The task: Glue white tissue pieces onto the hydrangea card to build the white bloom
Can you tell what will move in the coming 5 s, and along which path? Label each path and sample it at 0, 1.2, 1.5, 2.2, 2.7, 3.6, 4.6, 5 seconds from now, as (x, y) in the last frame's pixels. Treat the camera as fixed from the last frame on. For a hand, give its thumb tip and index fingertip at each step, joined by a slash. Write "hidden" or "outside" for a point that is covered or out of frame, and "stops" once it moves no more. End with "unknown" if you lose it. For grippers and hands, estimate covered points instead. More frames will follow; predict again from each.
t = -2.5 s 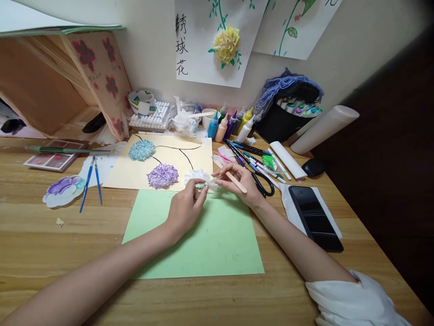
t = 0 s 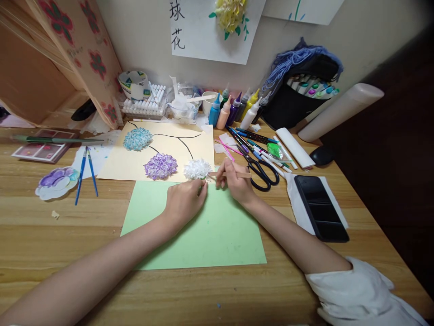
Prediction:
wooden craft stick: (229, 175) (228, 179) (259, 176) (241, 164) (232, 173) (228, 182) stops
white tissue piece: hidden hidden (229, 162) (227, 160) (213, 178) (203, 180) stops
right hand: (226, 161)/(217, 178) (224, 165)/(216, 181) (250, 158)/(236, 175) (228, 162)/(233, 160) (218, 178)/(224, 172) (230, 171)/(223, 189) stops

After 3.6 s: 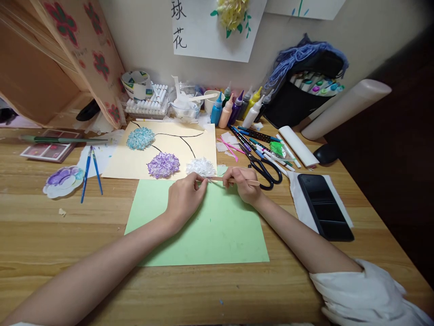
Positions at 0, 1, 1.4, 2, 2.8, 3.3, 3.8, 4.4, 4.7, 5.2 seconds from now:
wooden craft stick: (231, 180) (232, 181) (232, 181) (223, 175) (226, 168) (264, 165) (257, 172) (248, 180) (242, 179) (239, 181)
white tissue piece: hidden hidden hidden hidden hidden (222, 144) (221, 143) (223, 170) (228, 170) hidden
left hand: (205, 181)/(202, 184) (204, 183)/(202, 186) (205, 183)/(200, 191) (207, 185)/(201, 194) (206, 185)/(201, 194) (206, 185)/(201, 194) stops
right hand: (233, 169)/(225, 188) (234, 169)/(225, 188) (232, 169)/(224, 187) (218, 161)/(217, 181) (216, 154)/(216, 177) (254, 150)/(247, 161) (224, 150)/(222, 151) (249, 171)/(236, 188) (244, 168)/(237, 188) (237, 173)/(233, 188)

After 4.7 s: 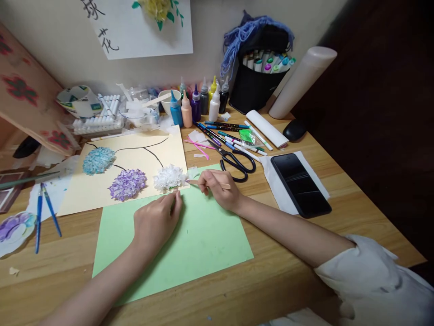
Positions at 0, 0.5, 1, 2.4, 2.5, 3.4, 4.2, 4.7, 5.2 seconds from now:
wooden craft stick: (207, 184) (204, 186) (201, 183) (215, 180) (214, 178) (201, 136) (207, 138) (189, 186) (195, 203)
white tissue piece: hidden hidden hidden hidden hidden hidden (195, 144) (174, 194) (167, 196)
left hand: (178, 196)/(172, 206) (178, 196)/(171, 209) (180, 196)/(174, 206) (178, 198)/(177, 199) (178, 198)/(177, 200) (173, 199)/(176, 206) (173, 197)/(176, 206) (168, 203)/(169, 200) (166, 199)/(167, 202)
right hand: (205, 172)/(205, 194) (198, 179)/(200, 195) (195, 171)/(194, 192) (214, 166)/(210, 190) (213, 162)/(210, 187) (200, 141)/(197, 144) (196, 142)/(201, 142) (180, 194)/(183, 191) (194, 199)/(197, 213)

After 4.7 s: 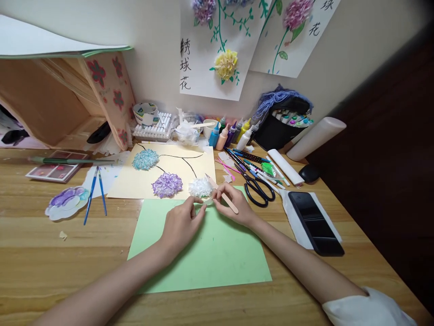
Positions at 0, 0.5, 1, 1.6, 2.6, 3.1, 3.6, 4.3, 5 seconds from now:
wooden craft stick: (224, 197) (233, 211) (226, 209) (224, 200) (223, 200) (232, 173) (206, 152) (225, 196) (223, 201)
white tissue piece: hidden hidden hidden hidden hidden hidden (201, 148) (205, 207) (204, 203)
left hand: (203, 207)/(201, 206) (199, 203)/(198, 207) (199, 202)/(197, 202) (200, 206)/(196, 214) (200, 207)/(196, 214) (197, 206)/(197, 213) (196, 206)/(196, 213) (196, 200)/(195, 192) (197, 204)/(195, 208)
right hand: (215, 201)/(219, 199) (236, 207)/(231, 220) (222, 205)/(222, 217) (224, 187)/(222, 208) (224, 189)/(221, 209) (224, 169)/(218, 167) (202, 151)/(201, 154) (208, 202)/(217, 201) (215, 210)/(218, 209)

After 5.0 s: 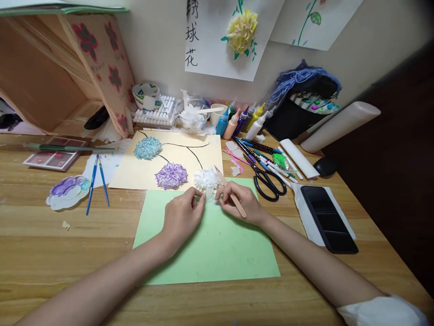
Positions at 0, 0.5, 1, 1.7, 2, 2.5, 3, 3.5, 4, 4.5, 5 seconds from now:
wooden craft stick: (232, 195) (234, 206) (230, 201) (228, 199) (228, 198) (232, 200) (229, 199) (231, 202) (228, 199) stops
left hand: (203, 197)/(200, 201) (202, 193)/(199, 197) (202, 193)/(199, 194) (196, 197)/(192, 195) (193, 199)/(192, 191) (193, 196)/(190, 199) (192, 196)/(191, 197) (193, 196)/(191, 198) (192, 197)/(191, 198) (193, 196)/(192, 203) (193, 197)/(192, 196)
right hand: (222, 203)/(226, 203) (242, 202)/(225, 210) (233, 198)/(222, 205) (232, 195)/(221, 203) (230, 194)/(220, 202) (236, 192)/(222, 202) (233, 192)/(220, 200) (235, 194)/(222, 204) (228, 191)/(219, 201) (227, 190)/(220, 201) (230, 186)/(220, 198)

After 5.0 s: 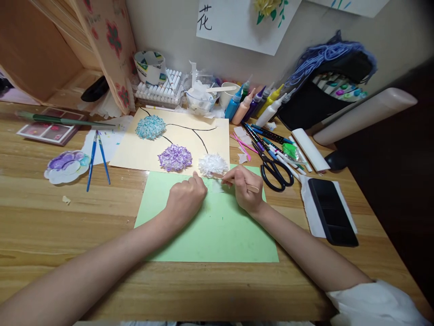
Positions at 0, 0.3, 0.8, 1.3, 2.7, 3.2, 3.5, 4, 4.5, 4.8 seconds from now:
wooden craft stick: (235, 182) (248, 193) (250, 193) (253, 196) (251, 185) (248, 181) (246, 179) (246, 181) (246, 183) (243, 181)
white tissue piece: (216, 187) (216, 187) (220, 186) (219, 184) (221, 177) hidden hidden hidden hidden hidden
left hand: (196, 181)/(194, 181) (195, 182)/(194, 178) (207, 183)/(198, 190) (218, 182)/(212, 181) (214, 189)/(213, 182) (213, 187)/(207, 191) stops
right hand: (238, 172)/(225, 183) (255, 182)/(238, 197) (255, 183)/(238, 196) (258, 186)/(243, 199) (259, 172)/(240, 186) (253, 169)/(235, 181) (249, 167)/(233, 180) (250, 169)/(234, 182) stops

